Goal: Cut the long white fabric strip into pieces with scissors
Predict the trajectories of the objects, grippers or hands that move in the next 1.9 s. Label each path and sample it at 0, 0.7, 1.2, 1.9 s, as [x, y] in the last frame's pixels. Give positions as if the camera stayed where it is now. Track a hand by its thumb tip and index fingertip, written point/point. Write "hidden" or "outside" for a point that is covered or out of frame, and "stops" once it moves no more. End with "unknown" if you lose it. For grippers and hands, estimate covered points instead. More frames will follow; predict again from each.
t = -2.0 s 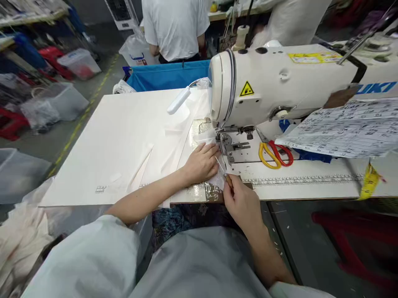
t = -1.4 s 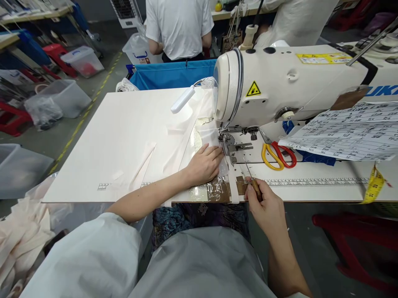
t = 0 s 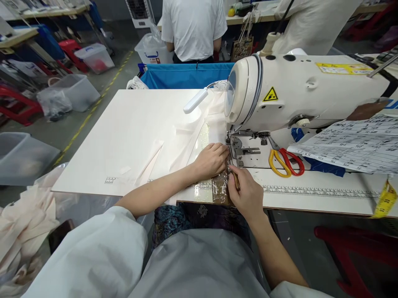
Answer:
wooden-handled awl: [235, 176] [232, 159] [235, 157] [239, 155]
long white fabric strip: [215, 132] [215, 130] [199, 131] [194, 138]
left hand: [226, 161]/[229, 152] [224, 156]/[228, 149] [217, 148]/[222, 144] [211, 151]/[218, 144]
right hand: [231, 175]/[228, 167] [227, 168]/[225, 159] [240, 167]/[239, 159] [389, 143]/[397, 143]

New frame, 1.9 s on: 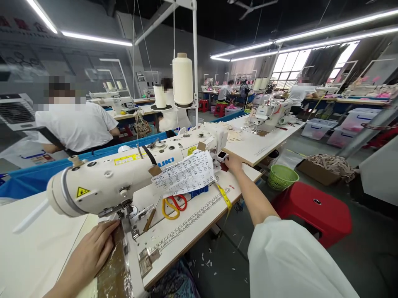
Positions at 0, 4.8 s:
long white fabric strip: [78, 240] [113, 236]

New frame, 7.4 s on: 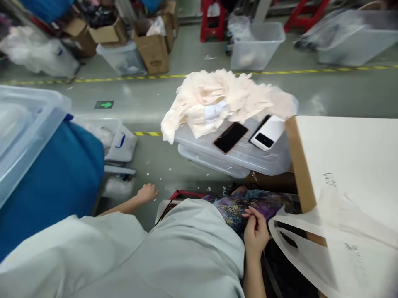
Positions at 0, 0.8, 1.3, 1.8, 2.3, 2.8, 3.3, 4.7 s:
white power bank: [269, 133] [269, 133] [269, 133] [269, 133] [264, 135] [262, 131] [259, 132] [258, 133]
black charging cable: [163, 212] [161, 206] [191, 217] [205, 214] [222, 215] [221, 211] [219, 188] [227, 185]
left hand: [169, 199]/[166, 202] [182, 183]/[183, 186] [186, 219]/[187, 225] [239, 151]/[240, 147] [282, 139]/[269, 120] [275, 140]/[259, 114] [273, 138]/[253, 113] [271, 137]/[253, 117]
right hand: [252, 214]/[249, 206] [250, 214]/[248, 208] [236, 189]/[226, 189] [255, 193]/[252, 187] [251, 199]/[249, 194] [255, 191]/[248, 191] [251, 152]/[248, 156] [256, 153]/[254, 156]

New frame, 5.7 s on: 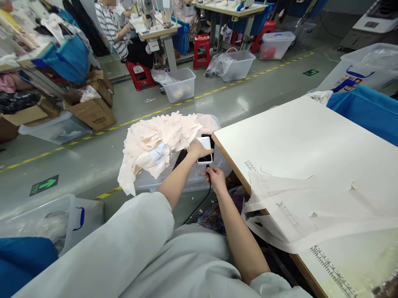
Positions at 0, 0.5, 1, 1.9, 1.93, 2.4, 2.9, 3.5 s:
black charging cable: [198, 205] [199, 207] [197, 205] [198, 204] [197, 205] [197, 203] [194, 204] [207, 185]
long white fabric strip: [314, 226] [314, 226] [314, 226] [314, 226] [314, 226] [314, 226] [314, 226] [388, 258]
left hand: [213, 151]/[196, 139] [213, 151]/[196, 139] [214, 151]/[197, 139] [213, 149]/[198, 142] [213, 150]/[198, 142] [213, 152]/[195, 140] [213, 150]/[196, 138] [283, 206]/[280, 200]
right hand: [208, 166]/[206, 170] [213, 171]/[214, 168] [210, 170]/[206, 175] [205, 164]/[203, 172] [205, 164]/[203, 171] [203, 163]/[200, 169] [204, 177]/[208, 167] outside/[277, 286]

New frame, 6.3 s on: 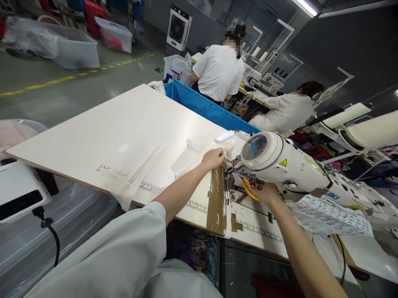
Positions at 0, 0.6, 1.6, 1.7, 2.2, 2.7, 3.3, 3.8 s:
red and yellow scissors: [250, 187] [224, 287] outside outside [221, 282] outside outside outside
long white fabric strip: [196, 157] [206, 196] [174, 252] [159, 259] [186, 277] [177, 279] [171, 280] [174, 282]
left hand: [223, 155]/[222, 158] [197, 252]/[189, 253] outside outside [207, 288]/[194, 286] [189, 280]/[182, 284] [178, 279]/[169, 287] [181, 284]/[172, 291]
right hand: [250, 176]/[252, 182] [222, 280]/[204, 274] unknown

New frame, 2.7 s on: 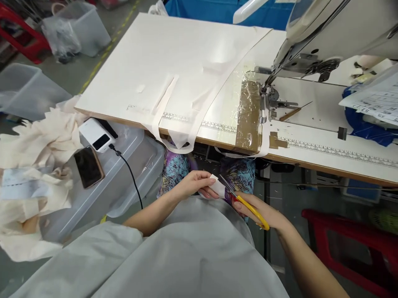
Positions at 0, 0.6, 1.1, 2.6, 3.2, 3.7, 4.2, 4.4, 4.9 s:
red and yellow scissors: [243, 203] [234, 203] [233, 201] [280, 225] [233, 185] [237, 194] [232, 193] stops
long white fabric strip: [215, 187] [207, 187] [210, 188] [209, 176] [212, 181] [208, 179] [205, 181] stops
left hand: [219, 180]/[216, 186] [209, 179]/[205, 187] [213, 182]/[208, 189] [206, 167]/[207, 178] [214, 183]/[211, 171] [211, 175]/[208, 178] [210, 175]/[206, 181] stops
right hand: [232, 205]/[241, 211] [222, 200]/[239, 201] [222, 197]/[238, 198] [264, 223]/[267, 222] [219, 183]/[223, 180] [227, 195]/[231, 202] [221, 195]/[235, 197] stops

